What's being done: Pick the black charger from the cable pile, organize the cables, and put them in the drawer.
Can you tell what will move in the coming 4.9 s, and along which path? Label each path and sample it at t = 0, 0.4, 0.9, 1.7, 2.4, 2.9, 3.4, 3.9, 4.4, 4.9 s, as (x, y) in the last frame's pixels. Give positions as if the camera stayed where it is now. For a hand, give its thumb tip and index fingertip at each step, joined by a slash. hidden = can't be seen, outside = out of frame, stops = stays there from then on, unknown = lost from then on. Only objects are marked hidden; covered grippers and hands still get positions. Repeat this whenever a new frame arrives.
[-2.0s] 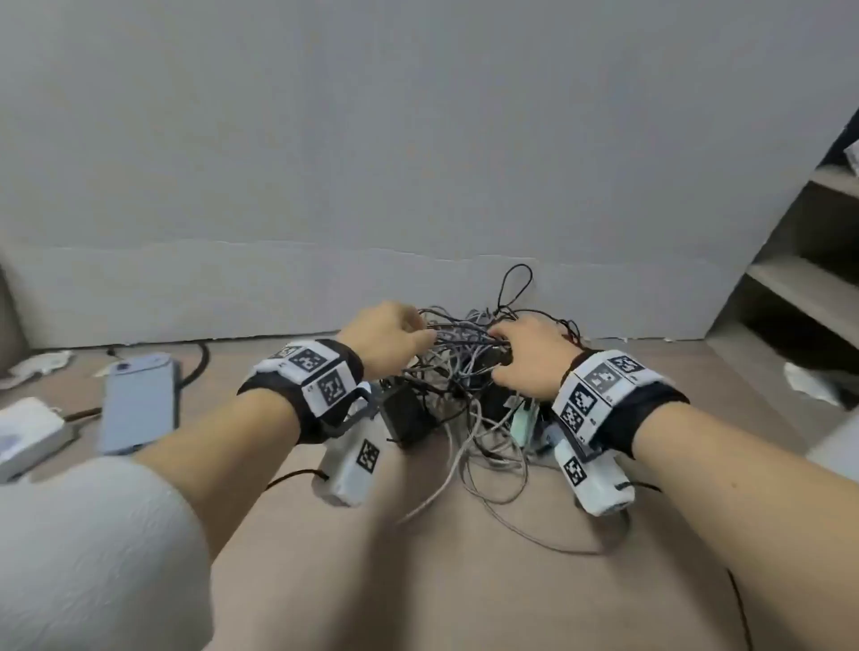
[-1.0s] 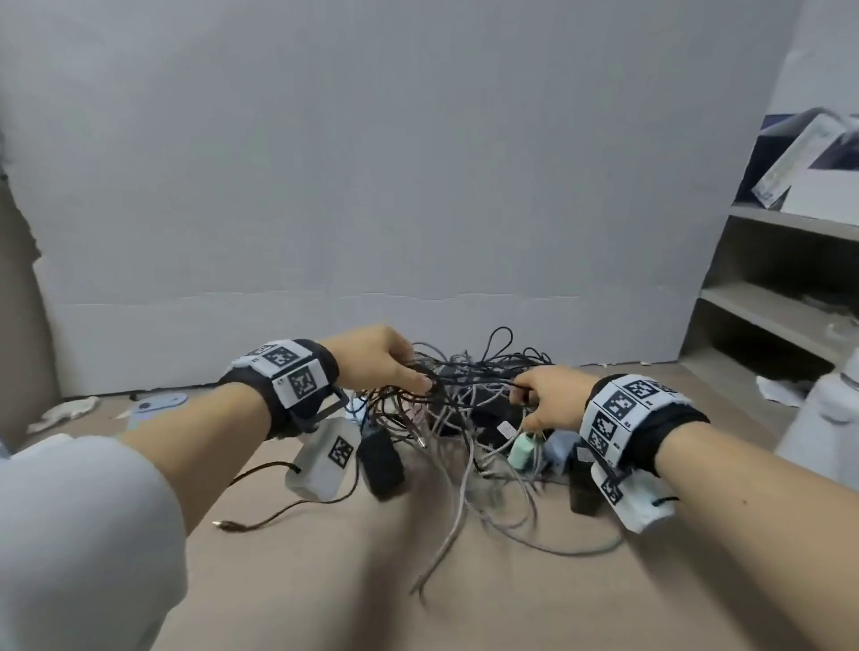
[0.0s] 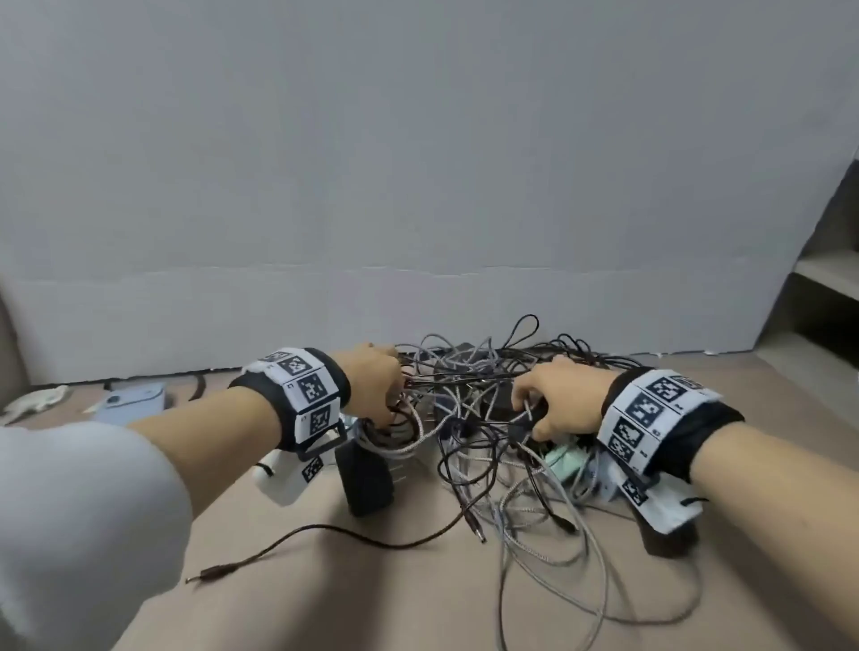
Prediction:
black charger with cord: hidden hidden hidden (530, 244) (476, 180) (509, 146) (608, 118) (596, 143) (560, 158) (517, 293)
tangled pile of cables and adapters: (470, 409) (469, 394) (471, 399) (544, 410) (504, 415) (487, 442) (487, 430) (488, 431) (492, 445) (492, 445)
left hand: (386, 417)/(382, 409) (385, 332)/(360, 348) (398, 343)/(401, 327) (542, 302)/(535, 229) (462, 145)/(456, 187) (514, 101)/(514, 160) (387, 188)/(400, 213) (441, 294)/(428, 217) (500, 199)/(506, 233) (431, 140)/(453, 141)
right hand: (533, 436)/(515, 407) (539, 459)/(504, 371) (523, 450)/(512, 377) (538, 292)/(531, 234) (541, 244)/(549, 175) (473, 182)/(502, 135) (568, 136)/(591, 118) (566, 139)/(580, 131) (532, 169)/(540, 154) (507, 317)/(494, 277)

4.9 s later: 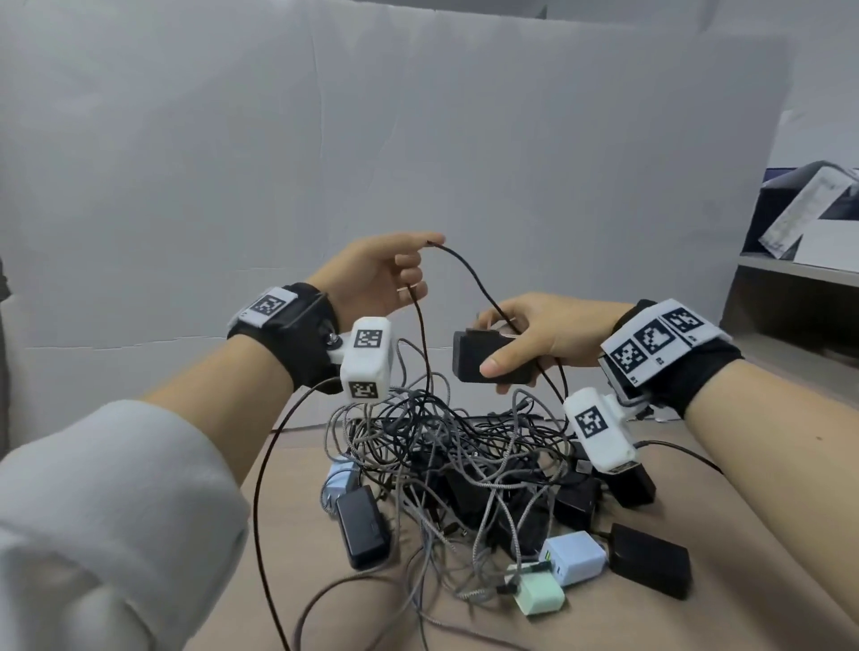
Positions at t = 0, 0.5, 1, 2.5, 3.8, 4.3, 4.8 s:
black charger with cord: (490, 356) (495, 281) (496, 297) (504, 289) (517, 286) (493, 258) (497, 272)
left hand: (424, 243)/(439, 244) (457, 327)/(444, 342) (502, 275)/(493, 282) (532, 290)/(525, 287) (535, 290)/(541, 280) (507, 245)/(516, 246) (516, 263)/(521, 262)
right hand: (482, 373)/(471, 344) (478, 277)/(485, 276) (475, 304)/(478, 287) (511, 175)/(507, 204) (534, 214)/(524, 203) (527, 327)/(523, 307) (555, 320)/(554, 340)

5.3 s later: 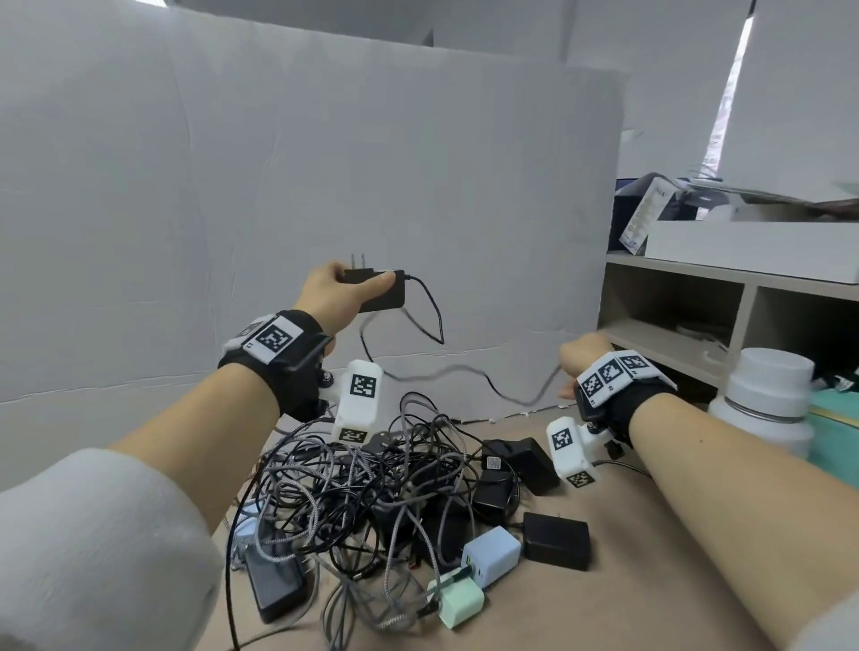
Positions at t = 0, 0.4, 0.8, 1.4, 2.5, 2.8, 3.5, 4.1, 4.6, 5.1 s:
black charger with cord: (373, 289) (407, 271) (371, 245) (343, 307) (366, 372) (385, 389) (383, 402) (399, 358) (415, 337) (396, 419)
left hand: (391, 270)/(367, 276) (428, 260)/(404, 258) (390, 233)/(368, 236) (361, 293)/(341, 298) (371, 367)/(366, 352) (402, 413)/(399, 372) (378, 405)/(383, 389) (380, 351)/(393, 341) (410, 333)/(402, 321) (388, 406)/(402, 390)
right hand: (559, 350)/(566, 349) (487, 316)/(486, 318) (482, 330)/(479, 347) (481, 336)/(479, 342) (416, 373)/(412, 384) (398, 385)/(393, 395) (426, 359)/(422, 363) (402, 387)/(394, 396) (390, 402)/(387, 390) (448, 367)/(426, 359)

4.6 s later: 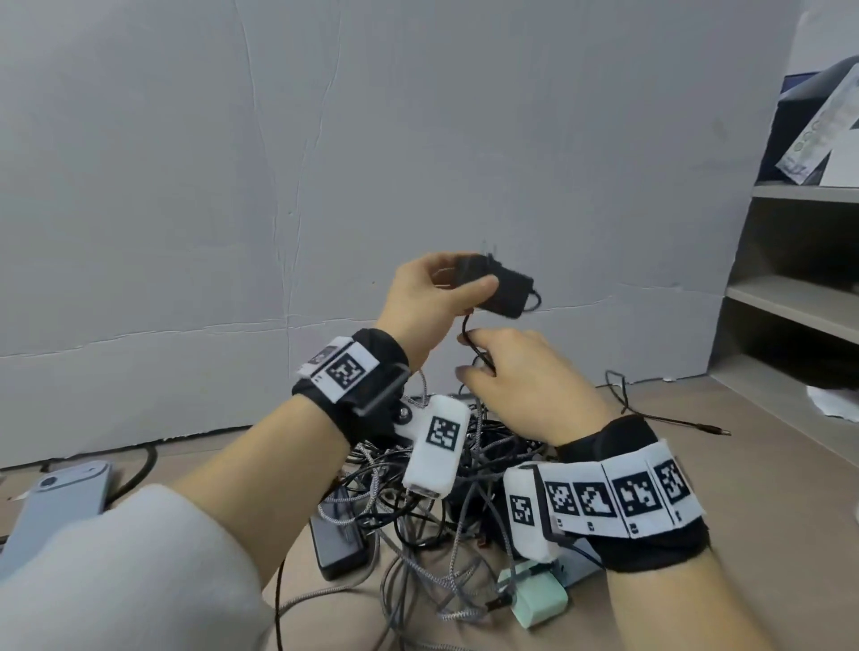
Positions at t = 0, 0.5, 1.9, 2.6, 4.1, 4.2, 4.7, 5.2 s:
black charger with cord: (494, 286) (468, 382) (477, 337) (495, 339) (483, 339) (487, 324) (516, 238) (484, 274)
left hand: (488, 281)/(479, 266) (459, 367)/(476, 349) (473, 326)/(477, 295) (470, 312)/(486, 314) (462, 310)/(488, 303) (463, 299)/(487, 294) (483, 238)/(494, 225) (482, 275)/(482, 241)
right hand: (461, 362)/(459, 348) (535, 324)/(508, 312) (516, 331)/(489, 315) (519, 325)/(499, 330) (520, 302)/(506, 306) (515, 318)/(497, 318) (485, 339)/(470, 316) (484, 314)/(461, 304)

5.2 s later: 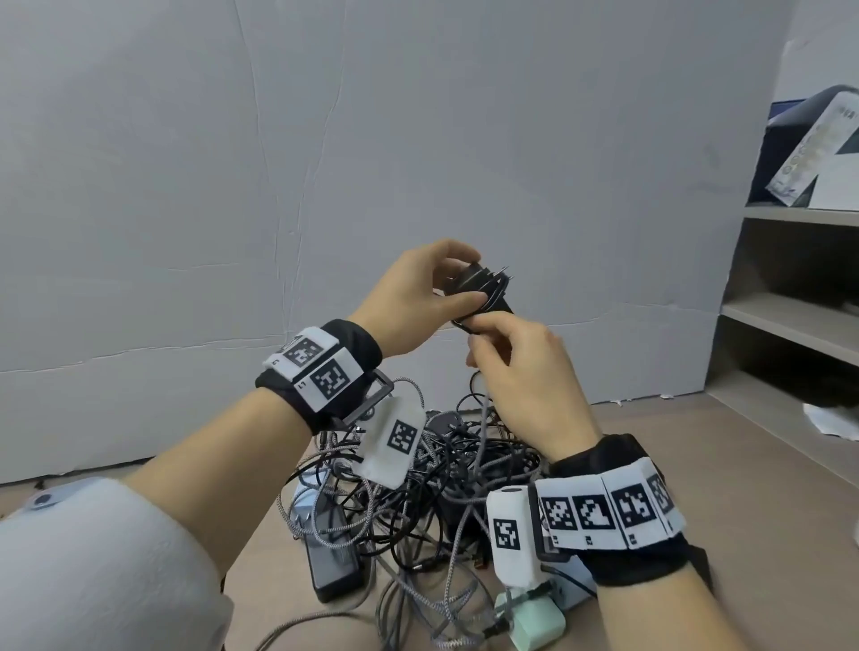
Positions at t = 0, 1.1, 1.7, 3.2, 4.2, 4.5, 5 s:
black charger with cord: (479, 295) (497, 324) (475, 330) (471, 350) (473, 367) (483, 369) (474, 372)
left hand: (478, 295)/(478, 262) (476, 326)/(469, 311) (461, 320)/(456, 324) (467, 336)/(461, 339) (473, 354)/(465, 350) (487, 348)/(473, 347) (485, 344)/(486, 342)
right hand: (480, 334)/(457, 324) (507, 306)/(526, 303) (495, 319)/(504, 311) (502, 348)/(503, 369) (492, 309)/(488, 312) (495, 313)/(507, 319) (495, 320)/(500, 330)

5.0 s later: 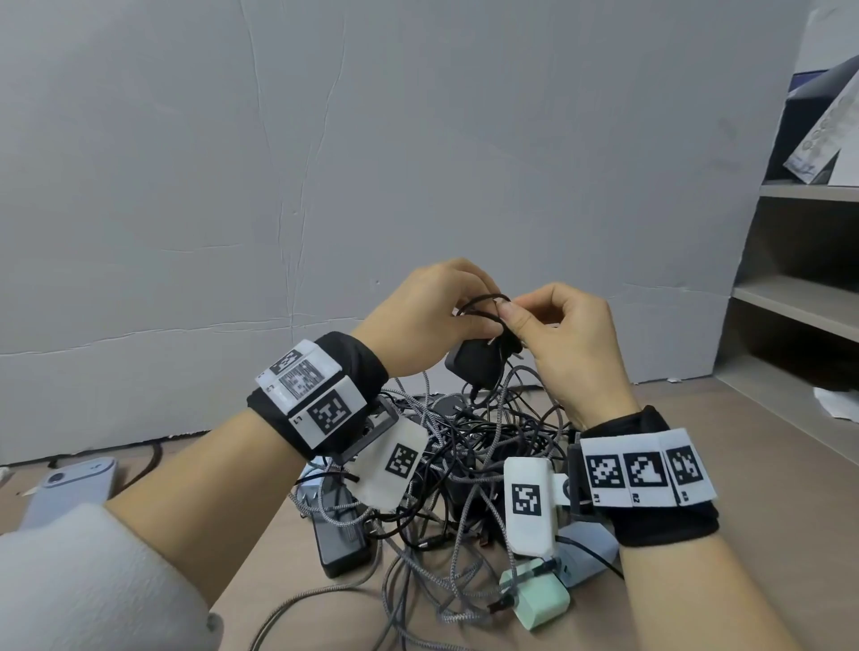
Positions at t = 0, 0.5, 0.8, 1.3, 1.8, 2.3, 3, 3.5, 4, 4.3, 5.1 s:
black charger with cord: (481, 353) (470, 303) (471, 316) (472, 306) (479, 325) (480, 358) (504, 345) (521, 318) (764, 438) outside hidden
left hand: (492, 325)/(493, 322) (466, 274)/(460, 272) (473, 287)/(467, 282) (467, 287)/(455, 287) (459, 287)/(456, 295) (463, 338)/(482, 316) (474, 346)/(509, 311) (524, 289)/(532, 313) (776, 404)/(766, 410) outside unknown
right hand: (503, 300)/(508, 310) (501, 317)/(503, 299) (467, 331)/(490, 320) (500, 308)/(505, 319) (521, 287)/(527, 288) (518, 294)/(520, 296) (514, 295)/(501, 313) (490, 313)/(518, 278) (722, 455)/(743, 364) outside outside

